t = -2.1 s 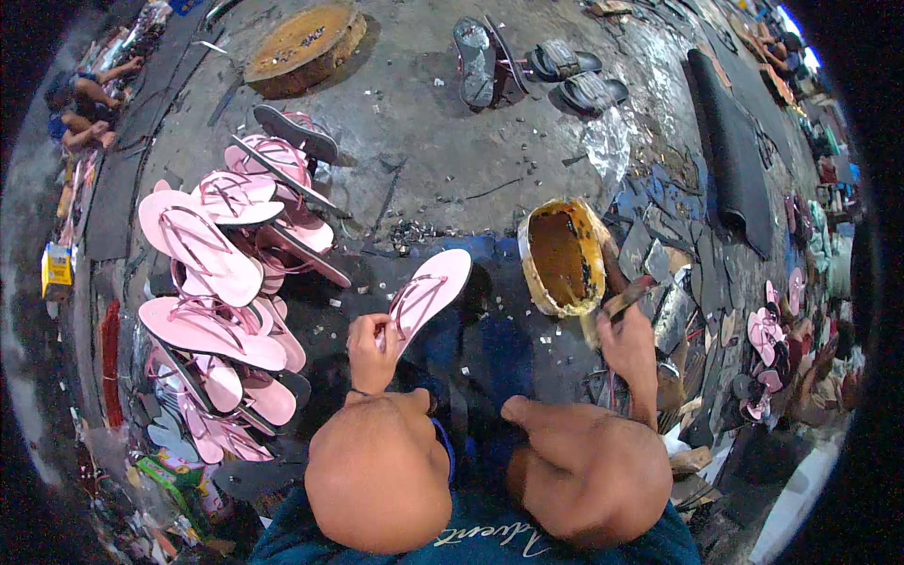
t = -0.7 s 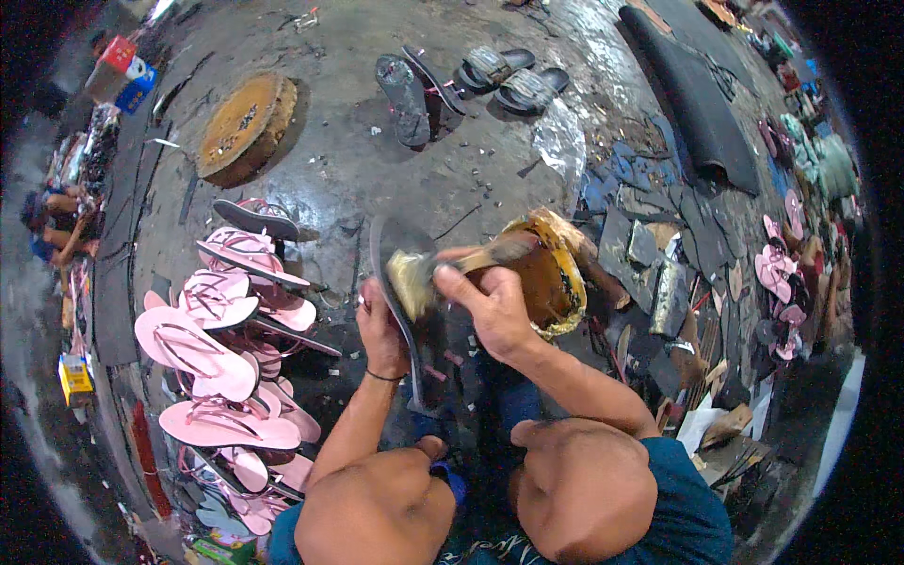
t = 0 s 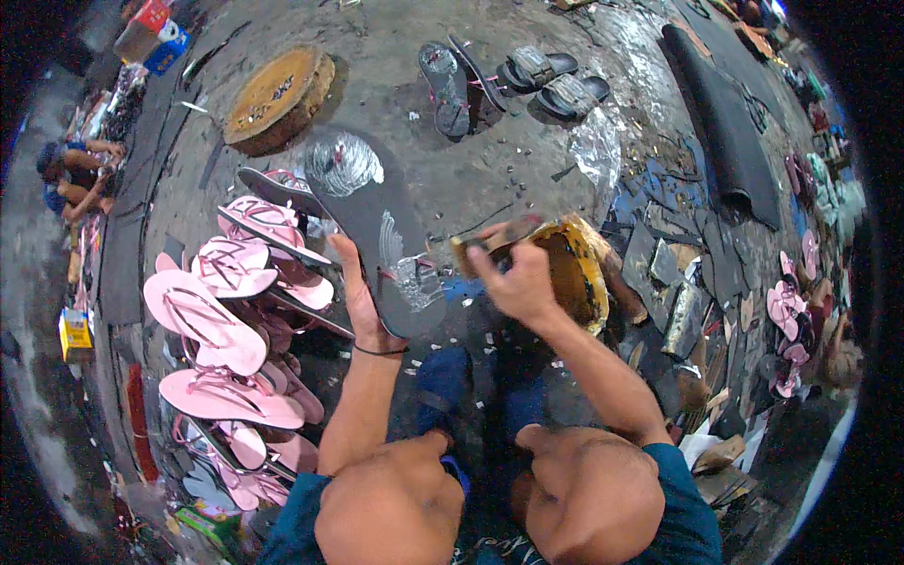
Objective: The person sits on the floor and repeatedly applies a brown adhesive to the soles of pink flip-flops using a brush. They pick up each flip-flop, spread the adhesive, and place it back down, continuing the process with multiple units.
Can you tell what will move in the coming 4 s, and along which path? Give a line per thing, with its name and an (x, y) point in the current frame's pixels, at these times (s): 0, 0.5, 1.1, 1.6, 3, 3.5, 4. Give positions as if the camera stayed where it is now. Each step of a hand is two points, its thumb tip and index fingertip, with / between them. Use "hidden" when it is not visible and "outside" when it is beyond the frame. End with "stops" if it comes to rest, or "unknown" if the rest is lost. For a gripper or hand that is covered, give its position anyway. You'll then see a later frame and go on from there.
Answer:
wooden-handled glue brush: (494, 243) (477, 252) (567, 282) (613, 263) (487, 293) (521, 235) (488, 249)
pink flip-flop with black sole: (374, 229) (394, 229) (382, 129) (394, 98) stops
pink flip-flop with black sole: (280, 191) (280, 191) (280, 191) (392, 302) (439, 310) (425, 349) (420, 231)
left hand: (338, 239)/(393, 216) (348, 237)/(400, 228) (340, 160)/(296, 168) (353, 343)/(362, 332) (402, 277)/(431, 260) (384, 344)/(431, 342) (364, 243)/(423, 233)
right hand: (473, 252)/(483, 242) (457, 268)/(465, 253) (552, 283)/(554, 273) (595, 270)/(608, 269) (462, 306)/(469, 295) (527, 230)/(515, 232) (467, 259)/(473, 248)

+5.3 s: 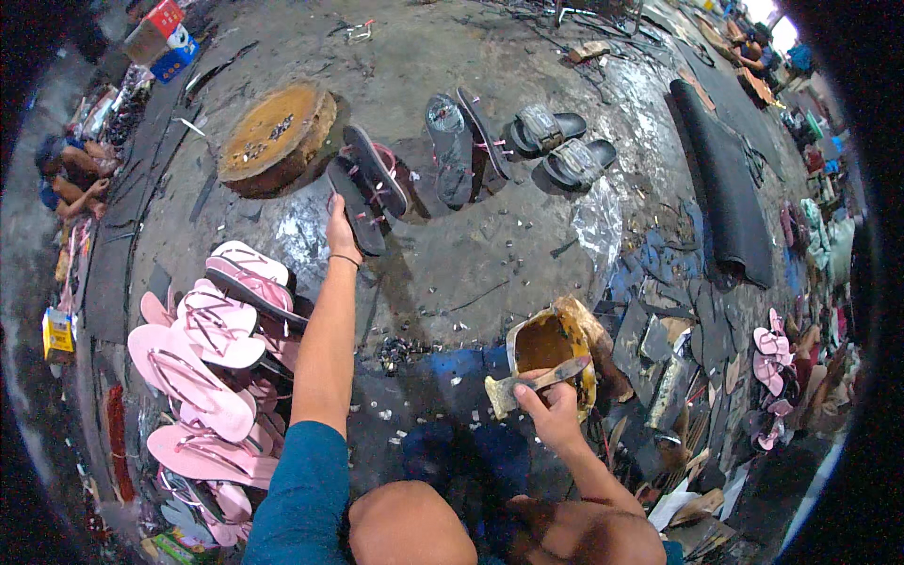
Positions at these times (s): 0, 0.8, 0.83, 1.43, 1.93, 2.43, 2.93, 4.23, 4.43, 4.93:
wooden-handled glue brush: (534, 383) (618, 373) (607, 372) (604, 395) (562, 396) (465, 398) (462, 376) (416, 409) (484, 373) (581, 353)
pink flip-flop with black sole: (254, 282) (264, 267) (261, 267) (409, 418) (407, 393) (427, 409) (414, 435) (386, 330) (313, 250) (315, 254)
left hand: (338, 193)/(354, 189) (298, 254)/(260, 244) (268, 265)/(228, 259) (397, 397)/(391, 373) (444, 393)/(423, 362) (400, 370)/(431, 352) (395, 375)/(431, 369) (360, 319)/(397, 312) (275, 253)/(311, 237) (252, 362)/(218, 355)
right hand: (518, 390)/(520, 380) (608, 375)/(610, 363) (610, 375)/(611, 362) (590, 415)/(609, 401) (550, 408)/(550, 385) (447, 412)/(451, 395) (459, 380)/(447, 365) (406, 423)/(407, 405) (462, 384)/(467, 370) (577, 351)/(589, 341)

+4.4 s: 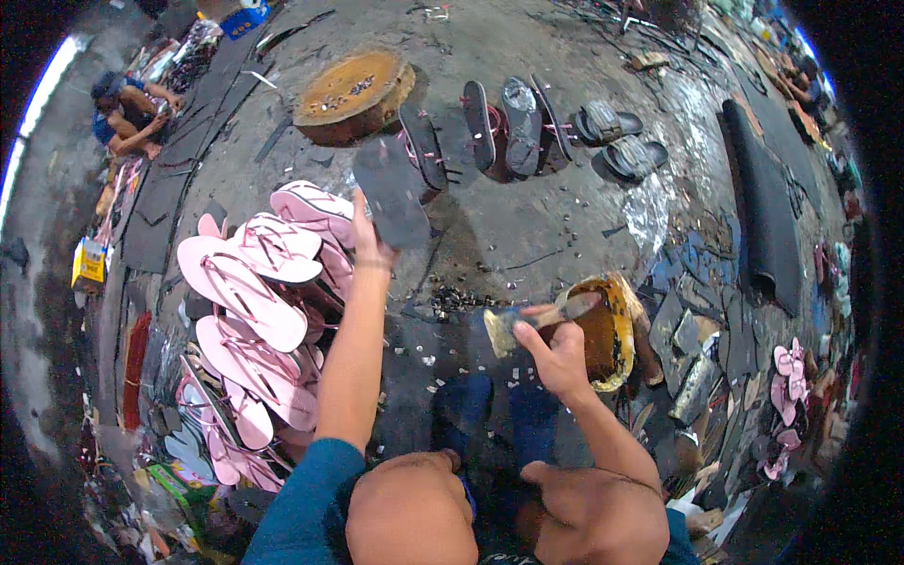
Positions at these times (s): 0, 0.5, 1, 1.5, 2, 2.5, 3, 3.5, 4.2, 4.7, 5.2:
wooden-handled glue brush: (540, 319) (623, 325) (624, 386) (581, 303) (560, 312) (584, 279) (538, 294) (564, 280) (613, 313) (626, 405) (566, 323)
pink flip-flop with black sole: (242, 292) (242, 292) (452, 346) (488, 338) (483, 326) (456, 368) (478, 259) (455, 252) (466, 169) stops
pink flip-flop with black sole: (257, 370) (257, 370) (257, 370) (257, 370) (257, 370) (257, 370) (257, 370) (326, 352) (423, 323) (452, 357) (443, 332)
left hand: (356, 189)/(391, 182) (319, 279)/(283, 271) (444, 368)/(442, 351) (475, 286)/(505, 285) (468, 293)/(503, 289) (416, 351)/(465, 351) (435, 253)/(489, 262) (432, 252)/(476, 259) (427, 371)/(403, 338) (450, 397)/(426, 365) (455, 288)/(452, 286)
right hand: (519, 326)/(523, 316) (620, 322)/(632, 315) (608, 403)/(614, 394) (557, 308)/(566, 294) (538, 317)/(548, 306) (587, 274)/(575, 267) (518, 304)/(525, 292) (536, 281)/(539, 277) (605, 321)/(619, 313) (617, 421)/(630, 414) (551, 333)/(556, 320)

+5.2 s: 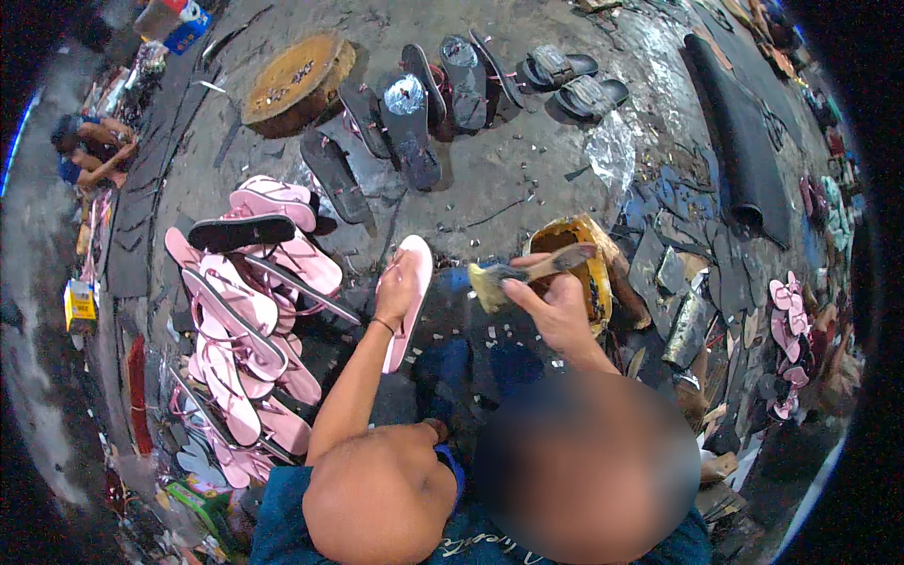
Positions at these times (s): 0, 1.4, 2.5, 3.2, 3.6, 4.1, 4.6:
wooden-handled glue brush: (525, 273) (520, 229) (488, 251) (577, 276) (610, 266) (611, 360) (526, 269)
pink flip-flop with black sole: (404, 301) (431, 332) (393, 216) (454, 147) (468, 144) stops
pink flip-flop with black sole: (242, 232) (242, 232) (242, 232) (242, 232) (219, 244) (406, 335) (433, 310)
left hand: (413, 254)/(413, 253) (384, 331)/(431, 332) (354, 224)/(389, 212) (442, 185)/(437, 182) (262, 243)/(262, 215) (412, 404)/(411, 362) (416, 260)/(441, 253)
right hand: (510, 285)/(514, 270) (525, 222)/(515, 219) (462, 264)/(471, 248) (566, 278)/(569, 268) (588, 267)/(602, 263) (605, 373)/(618, 367) (507, 279)/(513, 261)

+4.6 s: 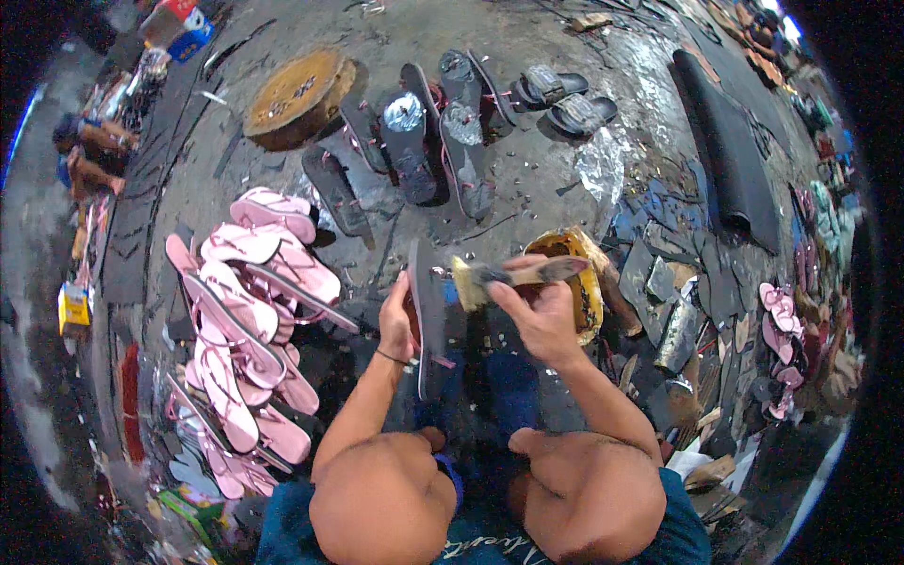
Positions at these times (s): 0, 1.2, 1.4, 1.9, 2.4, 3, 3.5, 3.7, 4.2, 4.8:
wooden-handled glue brush: (514, 277) (500, 245) (452, 271) (468, 232) (416, 309) (552, 284) (599, 311) (605, 334) (531, 305) (498, 264)
pink flip-flop with black sole: (425, 319) (405, 328) (385, 230) (405, 230) (405, 236) (399, 212) stops
pink flip-flop with black sole: (301, 297) (301, 297) (301, 297) (301, 297) (301, 297) (301, 297) (364, 352) (387, 367) (416, 348) (447, 304)
left hand: (408, 272)/(432, 266) (363, 329)/(413, 325) (361, 251)/(402, 239) (361, 239)/(417, 230) (386, 248)/(432, 251) (398, 276)/(364, 263) (369, 394)/(360, 368) (390, 391)/(360, 364) (433, 316)/(433, 295) (411, 266)/(438, 258)
right hand: (497, 287)/(502, 270) (506, 240)/(494, 242) (433, 281)/(442, 265) (452, 242)/(461, 232) (400, 333)/(403, 308) (538, 288)/(542, 279) (591, 323)/(603, 316) (599, 335)/(608, 331) (515, 319)/(518, 300) (474, 275)/(483, 261)

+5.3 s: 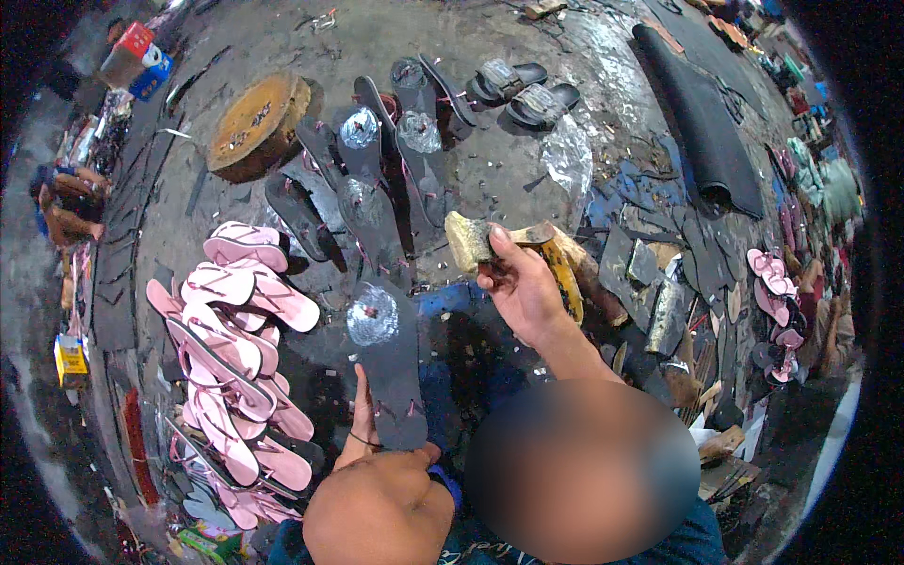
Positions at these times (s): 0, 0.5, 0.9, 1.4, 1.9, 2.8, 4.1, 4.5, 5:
wooden-handled glue brush: (494, 240) (477, 240) (456, 262) (579, 281) (559, 280) (568, 314) (459, 268) (459, 249) (484, 214)
pink flip-flop with black sole: (386, 363) (349, 247) (357, 249) (487, 143) (478, 150) stops
pink flip-flop with black sole: (219, 282) (219, 282) (219, 282) (219, 282) (219, 282) (408, 363) (404, 322) (378, 279) (404, 237)
left hand: (352, 336)/(403, 323) (323, 257)/(377, 239) (320, 252)/(372, 236) (484, 176)/(481, 168) (427, 253)/(418, 241) (434, 375)/(420, 339) (369, 285)/(413, 271) (344, 293)/(400, 285) (349, 235)/(429, 230)
right hand: (500, 230)/(486, 235) (446, 254)/(453, 243) (438, 274)/(444, 262) (558, 285)/(561, 273) (553, 284)/(564, 273) (583, 309)/(571, 302) (443, 268)/(439, 260) (445, 254)/(442, 250) (455, 220)/(462, 211)

